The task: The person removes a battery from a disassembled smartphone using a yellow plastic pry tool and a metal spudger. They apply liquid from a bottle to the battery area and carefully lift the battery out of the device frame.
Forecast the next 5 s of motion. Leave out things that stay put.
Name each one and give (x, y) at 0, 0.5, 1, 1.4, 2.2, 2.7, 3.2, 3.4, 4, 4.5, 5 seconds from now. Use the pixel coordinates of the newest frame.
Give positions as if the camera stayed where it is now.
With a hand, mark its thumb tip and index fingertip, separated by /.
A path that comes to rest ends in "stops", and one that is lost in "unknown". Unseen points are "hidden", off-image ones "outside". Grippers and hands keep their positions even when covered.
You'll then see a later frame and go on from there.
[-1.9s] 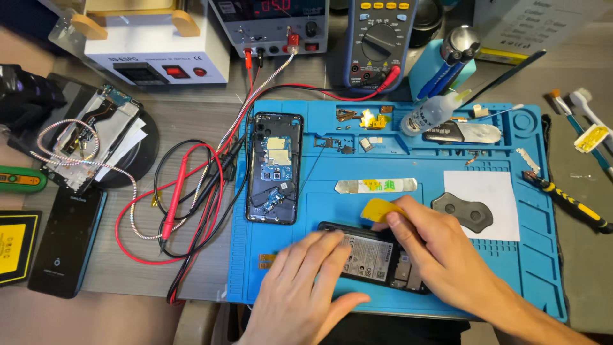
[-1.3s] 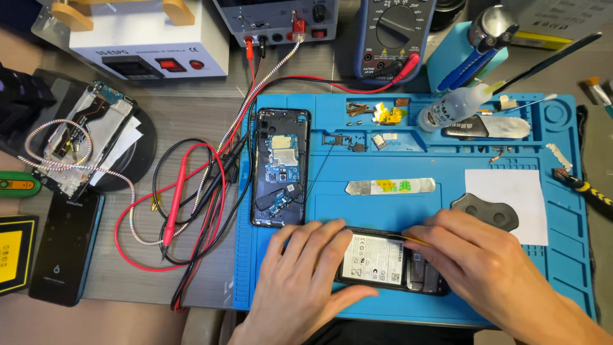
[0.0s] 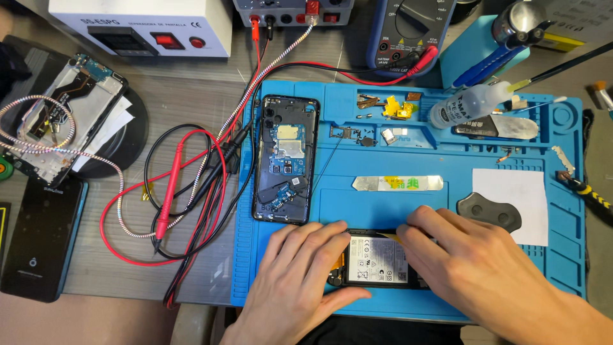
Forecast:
yellow plastic pry card: (392, 237) (389, 238) (405, 242) stops
clear squeeze bottle with yellow nozzle: (466, 105) (466, 105) (466, 105) (500, 134) (467, 283) (460, 278) (496, 284) (528, 193) (471, 102) (474, 98) (497, 286)
left hand: (372, 294)/(347, 239) (371, 293)/(345, 239) (370, 295)/(346, 240) (369, 293)/(350, 249) (367, 291)/(369, 238) stops
right hand: (411, 240)/(408, 238) (409, 245)/(406, 238) (482, 127)/(526, 105) (483, 145)/(521, 117) (453, 302)/(453, 255) (453, 291)/(445, 243) (473, 299)/(468, 248) (524, 212)/(535, 172) (460, 111)/(501, 84) (459, 116)/(506, 84) (493, 289)/(494, 251)

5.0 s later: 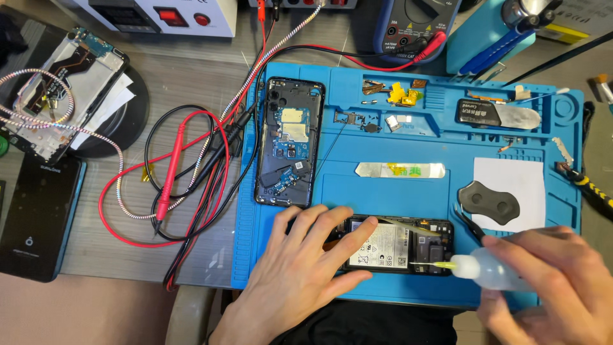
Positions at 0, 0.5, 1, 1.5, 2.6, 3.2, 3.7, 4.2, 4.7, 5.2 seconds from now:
yellow plastic pry card: (410, 227) (410, 227) (410, 227) (410, 227) (413, 225) (385, 220) (375, 219) (380, 221) stops
clear squeeze bottle with yellow nozzle: (498, 270) (449, 247) (446, 245) (535, 132) (475, 90) stops
left hand: (370, 273)/(370, 223) (369, 274)/(371, 223) (371, 274)/(371, 223) (371, 274)/(371, 223) (371, 272)/(372, 223) (367, 278)/(351, 209) stops
right hand: (493, 274)/(496, 237) (447, 261)/(447, 225) (447, 259)/(444, 222) (513, 152)/(560, 109) (398, 245)/(395, 205) (419, 227)/(403, 217) (411, 222)/(412, 232) (395, 222)/(410, 232) (412, 235)/(417, 236) (406, 227)/(414, 233)

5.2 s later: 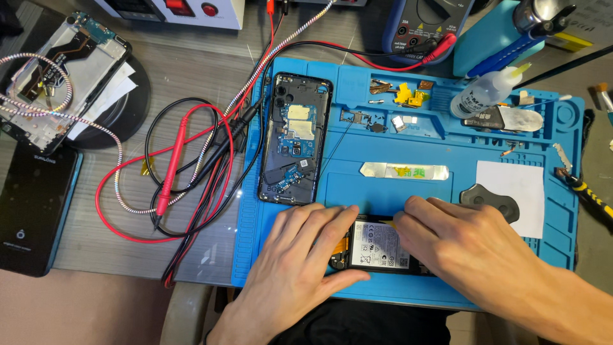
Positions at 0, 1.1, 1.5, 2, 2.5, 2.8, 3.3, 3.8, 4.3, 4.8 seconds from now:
yellow plastic pry card: (391, 223) (377, 221) (372, 220) (364, 220) (364, 216) (356, 215) (356, 221) (363, 217) (381, 222) (395, 222)
right hand: (409, 228)/(417, 235) (390, 223)/(409, 233) (381, 221)/(404, 231) (378, 207)/(398, 227) (366, 225)/(383, 224) (392, 225)/(385, 226) (391, 232)/(387, 233) (407, 232)/(389, 229) (420, 239)/(405, 234) (430, 235)/(419, 234)

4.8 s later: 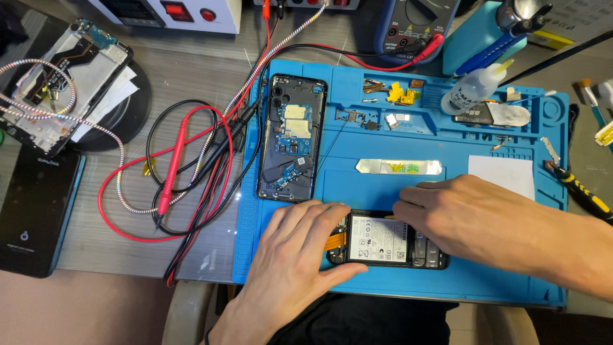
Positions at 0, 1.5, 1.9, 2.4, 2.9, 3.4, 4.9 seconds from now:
yellow plastic pry card: (391, 218) hidden hidden hidden (407, 213) (397, 219) (362, 219)
right hand: (424, 228)/(414, 228) (378, 213)/(374, 216) (386, 213)/(387, 220) (415, 222)/(409, 224) (400, 227)/(417, 224) (418, 218)/(417, 225) (372, 215)/(382, 217)

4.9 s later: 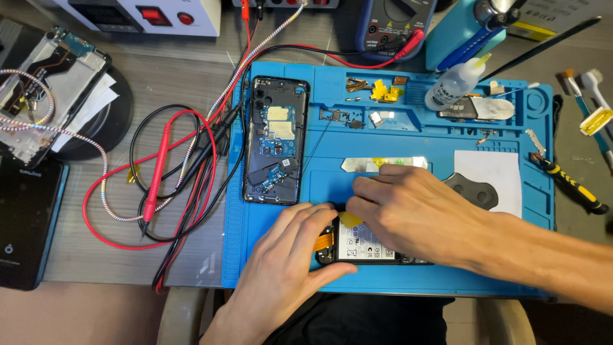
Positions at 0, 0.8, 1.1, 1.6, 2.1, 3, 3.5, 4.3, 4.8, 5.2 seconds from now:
yellow plastic pry card: (351, 218) (368, 218) (375, 218) (386, 216) (396, 216) (381, 212) (378, 215) (383, 218) (380, 218) (377, 217)
right hand: (361, 214)/(371, 216) (390, 218)/(378, 217) (398, 219)/(388, 219) (414, 220)/(396, 217) (394, 219)/(404, 219) (412, 214)/(409, 222) (388, 219)/(400, 223) (394, 215)/(393, 221) (403, 214)/(387, 219) (398, 213)/(388, 218)

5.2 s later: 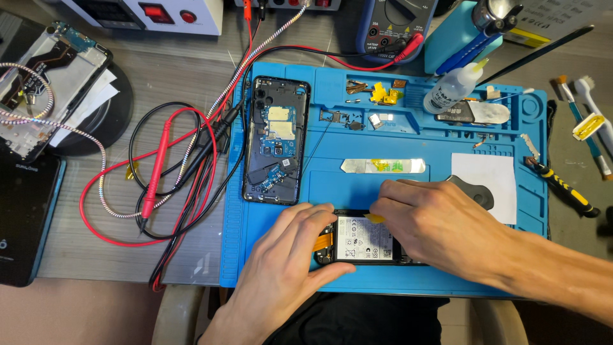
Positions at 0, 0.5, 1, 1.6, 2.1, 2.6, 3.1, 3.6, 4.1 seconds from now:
yellow plastic pry card: (374, 218) (372, 218) (368, 218) (365, 219) (381, 218) (376, 220) (353, 221) (369, 219) (384, 218)
right hand: (395, 214)/(384, 219) (400, 219)/(381, 219) (394, 217)/(382, 221) (385, 222)/(385, 223) (403, 217)/(392, 221) (397, 211)/(378, 214) (362, 208)/(357, 215) (379, 217)/(387, 223) (411, 220)/(402, 222)

